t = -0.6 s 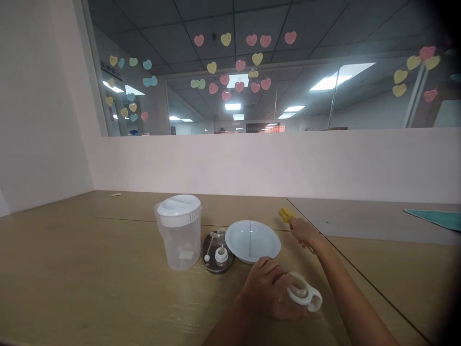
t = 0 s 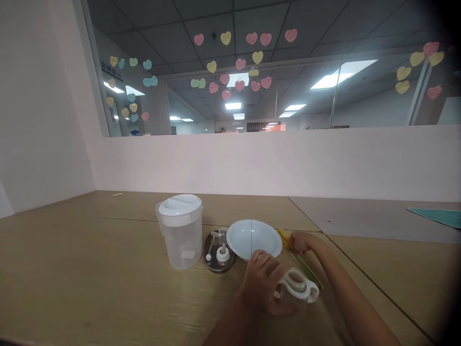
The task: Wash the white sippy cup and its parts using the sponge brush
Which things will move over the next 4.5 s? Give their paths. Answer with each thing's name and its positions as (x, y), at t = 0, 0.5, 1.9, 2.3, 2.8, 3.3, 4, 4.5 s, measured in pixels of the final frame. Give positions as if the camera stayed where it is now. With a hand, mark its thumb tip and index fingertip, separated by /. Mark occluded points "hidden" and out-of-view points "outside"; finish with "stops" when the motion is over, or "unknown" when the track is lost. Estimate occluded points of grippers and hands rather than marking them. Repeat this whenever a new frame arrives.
sippy cup with white handles: (292, 292) (283, 292) stops
thin wire straw brush: (251, 238) (251, 238) hidden (259, 212) (271, 200) stops
left hand: (301, 304)/(289, 266) (226, 234)/(223, 230) (226, 244)/(222, 247) (222, 242)/(220, 246) (216, 253)/(219, 246) (215, 253)/(216, 246) (217, 256)/(219, 247) (214, 252)/(217, 244)
right hand: (300, 250)/(295, 249) (274, 227)/(269, 231) (255, 242)/(250, 245) (264, 219)/(257, 216) (272, 207)/(269, 205) stops

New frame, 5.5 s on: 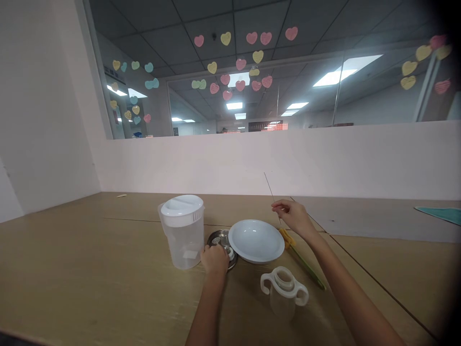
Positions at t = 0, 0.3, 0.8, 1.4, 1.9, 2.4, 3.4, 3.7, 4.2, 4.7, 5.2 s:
thin wire straw brush: (273, 198) (272, 198) (273, 196) (268, 190) (258, 204) (256, 211) (271, 210) (273, 207) (266, 216) (259, 228) hidden
clear spout with weighted straw: hidden hidden hidden (247, 232) (254, 238) (253, 237) (252, 238) (250, 238) (252, 238) (252, 240) (258, 241)
left hand: (222, 247)/(220, 255) (224, 246)/(221, 249) (221, 240)/(223, 241) (250, 230)/(253, 228) (255, 238)/(258, 242) (254, 240)/(257, 243) (253, 238)/(257, 242) (252, 237)/(256, 242) (253, 238)/(257, 240) (253, 239)/(256, 244) (258, 240)/(260, 243)
right hand: (277, 208)/(272, 207) (277, 208)/(272, 208) (277, 207)/(272, 207) (266, 204)/(265, 197) (260, 217)/(257, 219) (259, 224)/(257, 227) (262, 223)/(259, 225) (263, 222)/(260, 223) (264, 228)/(256, 231) (255, 233)/(253, 238) (255, 218)/(259, 233)

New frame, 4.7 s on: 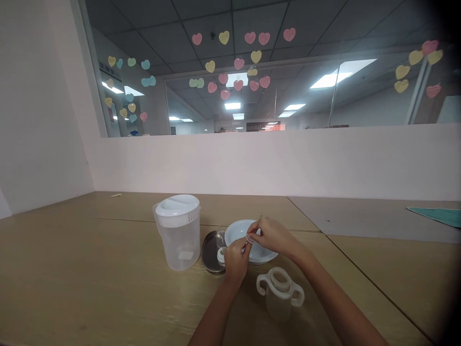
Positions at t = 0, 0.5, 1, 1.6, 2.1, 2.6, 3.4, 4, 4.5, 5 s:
thin wire straw brush: (255, 229) hidden hidden hidden hidden hidden (251, 232) (245, 234) (257, 222) (264, 237)
left hand: (250, 240)/(252, 244) (254, 241)/(256, 244) (255, 243)/(258, 247) (254, 242)/(259, 251) (254, 239)/(257, 246) (248, 240)/(253, 246) (251, 238)/(254, 234) (250, 238)/(255, 236) (245, 238)/(250, 238) (244, 243)/(248, 242)
right hand: (251, 234)/(249, 239) (251, 218)/(255, 234) (245, 225)/(257, 245) (253, 232)/(247, 229) (251, 225)/(259, 237) (246, 232)/(259, 250) (263, 218)/(284, 243) (270, 217)/(293, 243) (294, 205)/(318, 234) (275, 218)/(283, 229)

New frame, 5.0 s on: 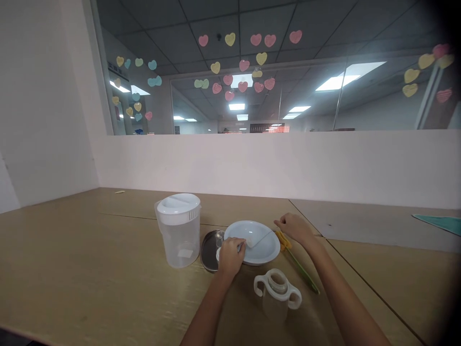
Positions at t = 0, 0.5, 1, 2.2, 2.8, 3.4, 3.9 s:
clear spout with weighted straw: (243, 245) (242, 242) (242, 234) (280, 255) (281, 260) (278, 284) (278, 284)
white screw collar ring: (219, 254) (219, 254) (219, 254) hidden (224, 241) (243, 237) (241, 237)
left hand: (243, 244)/(248, 242) (246, 239)/(250, 241) (241, 236)/(244, 233) (219, 244)/(220, 245) (217, 238)/(220, 240) (237, 242)/(235, 240) (233, 225)/(230, 227)
right hand: (275, 220)/(283, 232) (260, 227)/(262, 231) (243, 234)/(240, 227) (272, 226)/(275, 236) (271, 238)/(271, 234) (249, 262)/(241, 235) (236, 241)/(225, 226)

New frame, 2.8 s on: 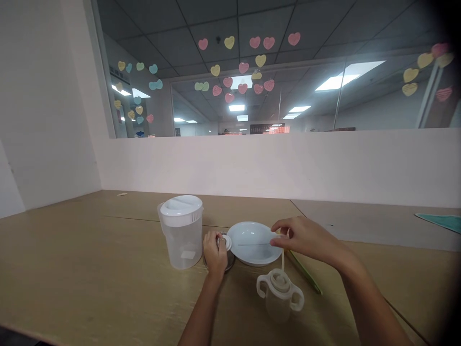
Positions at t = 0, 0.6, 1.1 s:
clear spout with weighted straw: (282, 260) (280, 283) (280, 283)
white screw collar ring: (226, 242) (245, 238) (243, 239)
left hand: (219, 239)/(222, 241) (239, 243)/(237, 240) (235, 226)/(232, 229)
right hand: (273, 239)/(273, 235) (252, 263)/(243, 236) (238, 241)/(227, 228)

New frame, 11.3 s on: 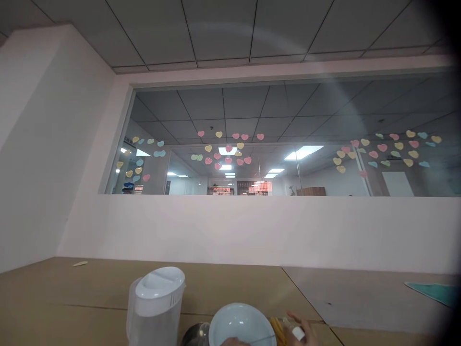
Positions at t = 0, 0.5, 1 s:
white screw collar ring: (298, 334) (292, 336) (285, 338)

